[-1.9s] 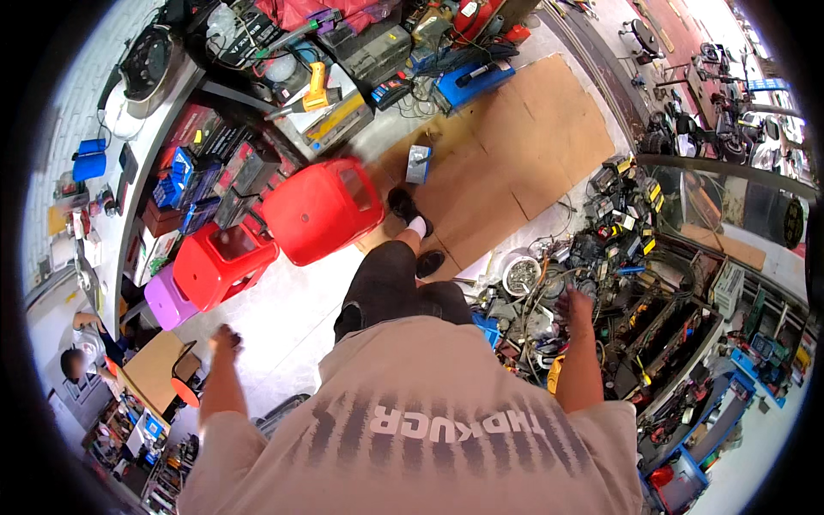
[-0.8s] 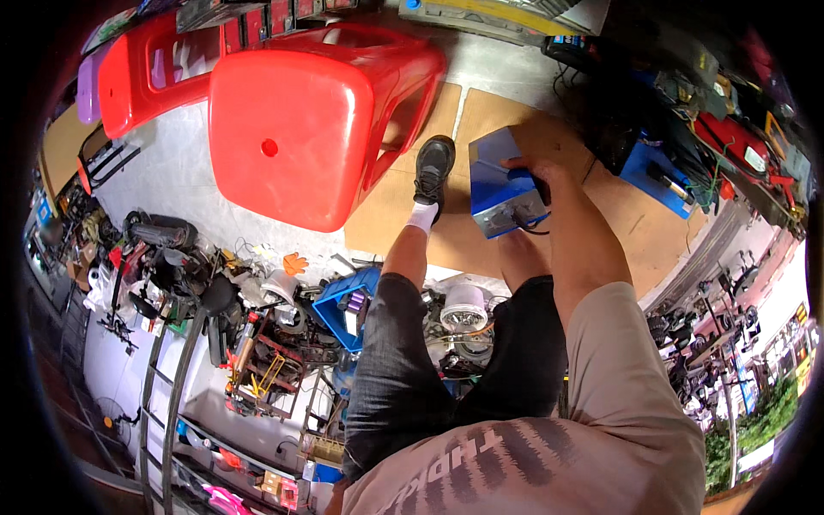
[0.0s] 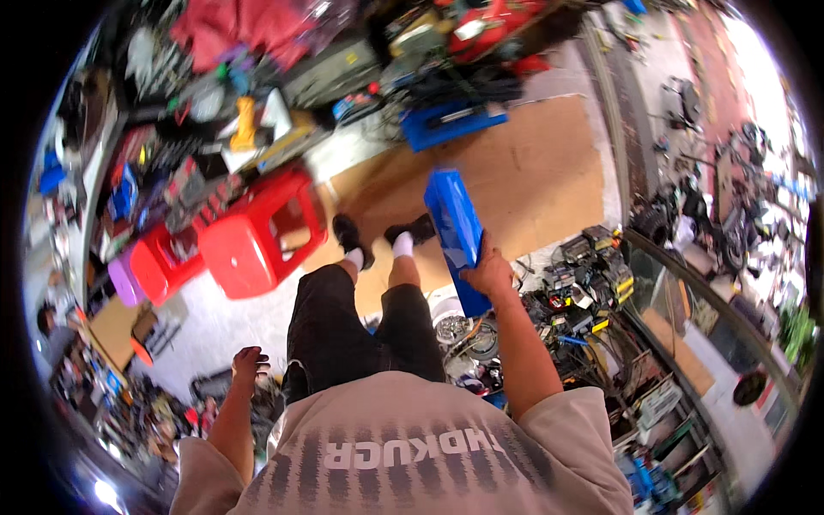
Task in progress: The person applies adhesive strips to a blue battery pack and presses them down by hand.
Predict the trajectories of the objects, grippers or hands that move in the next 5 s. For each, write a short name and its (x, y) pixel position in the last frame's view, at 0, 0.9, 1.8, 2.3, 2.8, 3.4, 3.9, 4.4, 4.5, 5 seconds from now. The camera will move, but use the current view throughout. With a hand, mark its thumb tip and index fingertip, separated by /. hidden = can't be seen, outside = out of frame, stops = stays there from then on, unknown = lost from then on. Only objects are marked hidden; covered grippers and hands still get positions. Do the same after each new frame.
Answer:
blue battery pack: (457, 239) (540, 351) (684, 215) (690, 150) (741, 138) (754, 118) (749, 113) (741, 105) (740, 109) (733, 120)
dark cordless drill: hidden (686, 126) (686, 126) (686, 126) (686, 126) (686, 126) (686, 126) (686, 126) (686, 126) (682, 143)
left hand: (254, 351)/(258, 351) (572, 41)/(562, 44) (672, 14)/(666, 13) (735, 79)/(729, 75) (754, 133)/(754, 151) (759, 113)/(758, 118) (753, 103)/(753, 110) (745, 94)/(748, 100) (743, 99)/(744, 100) (733, 104)/(737, 109)
right hand: (463, 274)/(491, 231) (560, 367)/(550, 366) (705, 213)/(700, 223) (711, 151)/(702, 162) (752, 147)/(750, 157) (765, 132)/(764, 139) (696, 103)/(692, 96) (683, 103)/(683, 101) (689, 120)/(686, 110) (686, 153)/(679, 154)

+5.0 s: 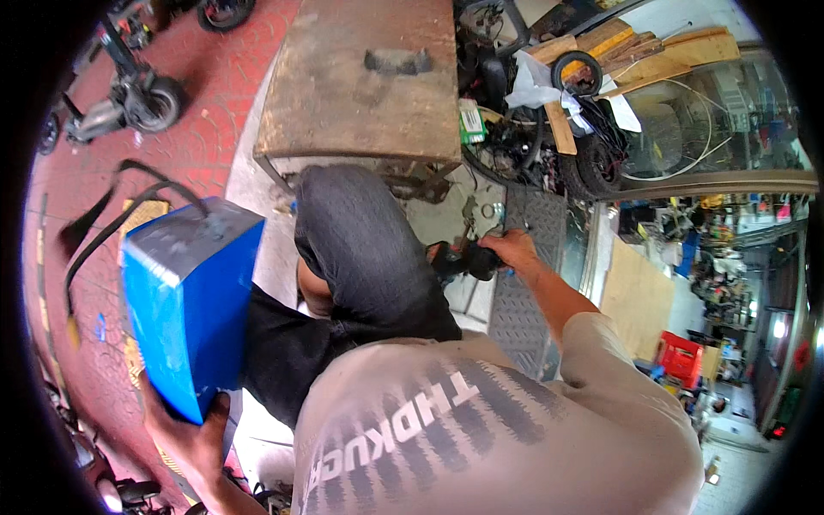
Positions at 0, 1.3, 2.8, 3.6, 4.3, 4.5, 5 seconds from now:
blue battery pack: (191, 303) (286, 422) (245, 442) (254, 283) (444, 59) (438, 54) (423, 78)
dark cordless drill: (469, 260) (495, 171) stops
dark flat scrap piece: (397, 61) (397, 61) (394, 68) (430, 22) stops
left hand: (215, 409)/(157, 367) (371, 482)/(280, 487) (336, 453)/(264, 447) (292, 375)/(210, 329) (380, 95)/(410, 36) (389, 94)/(417, 35) (381, 115)/(405, 61)
right hand: (481, 238)/(495, 244) (502, 234)/(507, 227) (428, 79)/(430, 42) (422, 222)/(382, 242) (500, 106)/(407, 74) (494, 103)/(414, 71) (462, 117)/(405, 100)

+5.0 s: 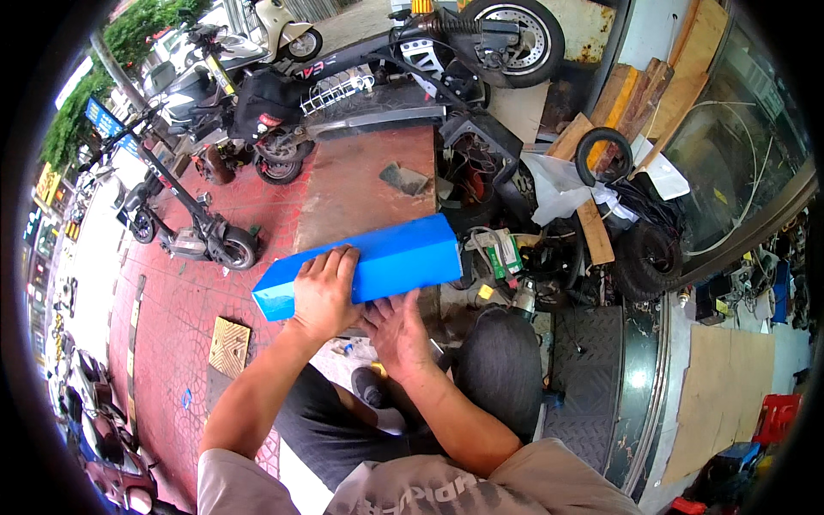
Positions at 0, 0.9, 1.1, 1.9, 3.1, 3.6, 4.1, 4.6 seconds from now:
blue battery pack: (363, 267) (375, 279) (374, 280) (373, 294) (369, 282) stops
short black adhesive strip: hidden hidden hidden hidden (399, 231) (320, 319) (288, 281) (280, 272)
left hand: (354, 295)/(355, 250) (364, 324)/(371, 276) (369, 304)/(361, 272) (356, 261)/(348, 256) (341, 240)/(340, 236) (302, 281)/(297, 278) (251, 261)/(253, 265) (240, 280)/(245, 281)
right hand: (416, 288)/(378, 275) (396, 362)/(387, 361) (467, 352)/(458, 340) (462, 204)/(468, 207) (418, 177)/(414, 166) (319, 263)/(307, 243) (293, 258)/(321, 239) (316, 266)/(325, 268)

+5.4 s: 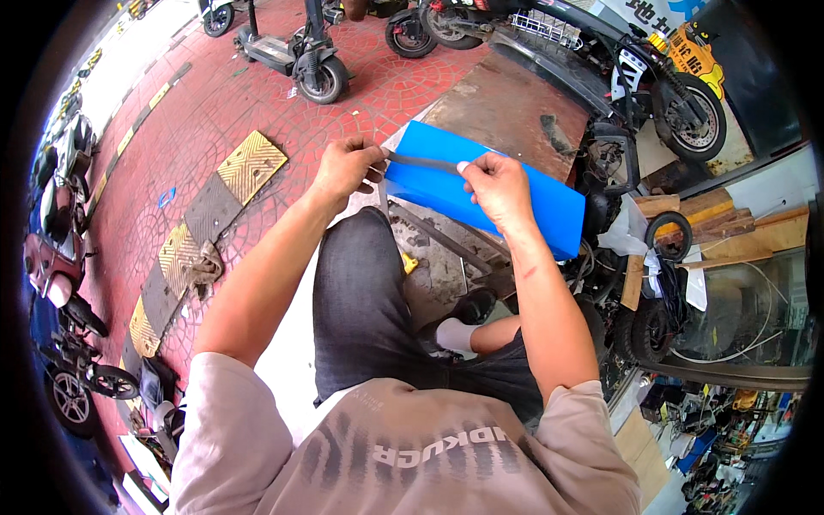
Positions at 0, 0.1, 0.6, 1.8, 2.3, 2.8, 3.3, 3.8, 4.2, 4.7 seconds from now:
short black adhesive strip: (424, 162) (421, 166) (418, 178) stops
left hand: (383, 149)/(382, 156) (381, 153)/(380, 159) (376, 164)/(377, 169) (376, 158)/(378, 164) (377, 159)/(378, 166) (377, 159)/(378, 166) (378, 165)/(380, 170) (377, 158)/(371, 156) (385, 166)/(371, 170) (418, 186)/(364, 178)
right hand: (462, 166)/(466, 176) (459, 172)/(465, 181) (458, 186)/(467, 193) (457, 187)/(468, 188) (457, 185)/(469, 187) (457, 186)/(468, 190) (455, 189)/(472, 195) (455, 189)/(483, 198) (445, 192)/(463, 187) (443, 189)/(465, 188)

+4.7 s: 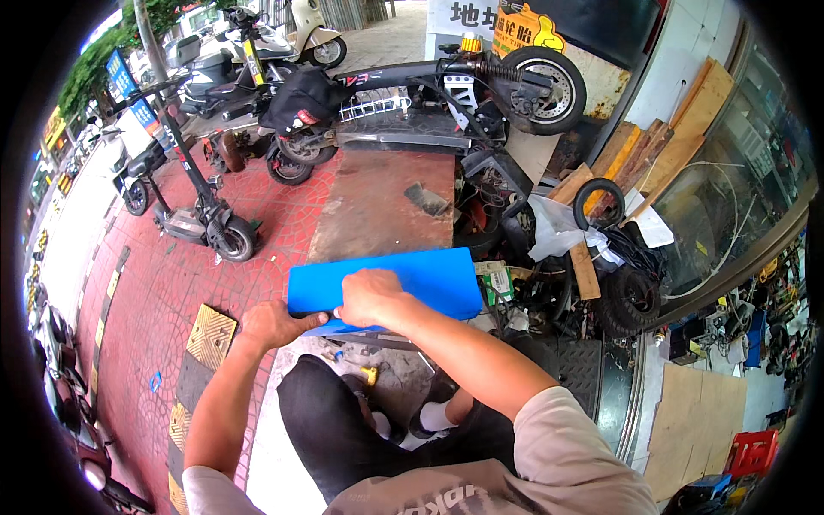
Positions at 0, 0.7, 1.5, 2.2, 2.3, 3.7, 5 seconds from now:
long black adhesive strip: hidden hidden (502, 57) (490, 128) (488, 130) (470, 246) (425, 286)
left hand: (323, 319)/(284, 328) (412, 98)/(402, 84) (404, 90)/(393, 97) (412, 78)/(398, 83) (411, 78)/(398, 83) (373, 115)/(369, 121) (352, 324)/(352, 307)
right hand: (340, 313)/(361, 302) (523, 44)/(538, 37) (535, 81)/(562, 81) (538, 124)/(544, 134) (536, 126)/(541, 136) (542, 184)/(543, 185) (485, 237)/(489, 244)

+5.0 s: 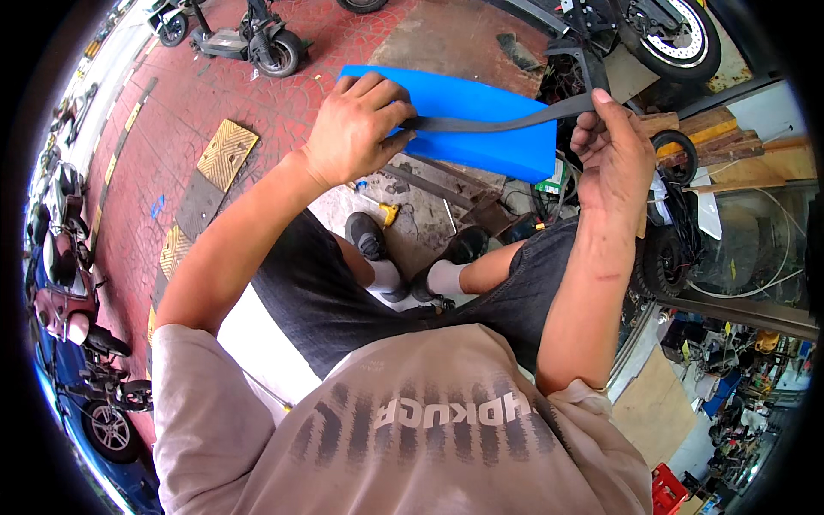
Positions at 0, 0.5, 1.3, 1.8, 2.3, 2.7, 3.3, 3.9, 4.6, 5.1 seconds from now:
long black adhesive strip: (500, 125) (494, 134) (487, 132) (486, 132) (476, 137) (478, 139) (480, 137) (474, 143) (476, 142) (454, 136)
left hand: (402, 135)/(410, 113) (400, 136)/(407, 115) (394, 132)/(400, 115) stops
right hand: (603, 92)/(600, 104) (582, 101)/(581, 114) (577, 109)/(576, 120) (573, 111)/(575, 123) (560, 144)/(561, 151) (559, 152)/(560, 155) (564, 150)/(566, 154) (552, 160)/(557, 166) (553, 164)/(562, 174) (481, 144)/(484, 128)

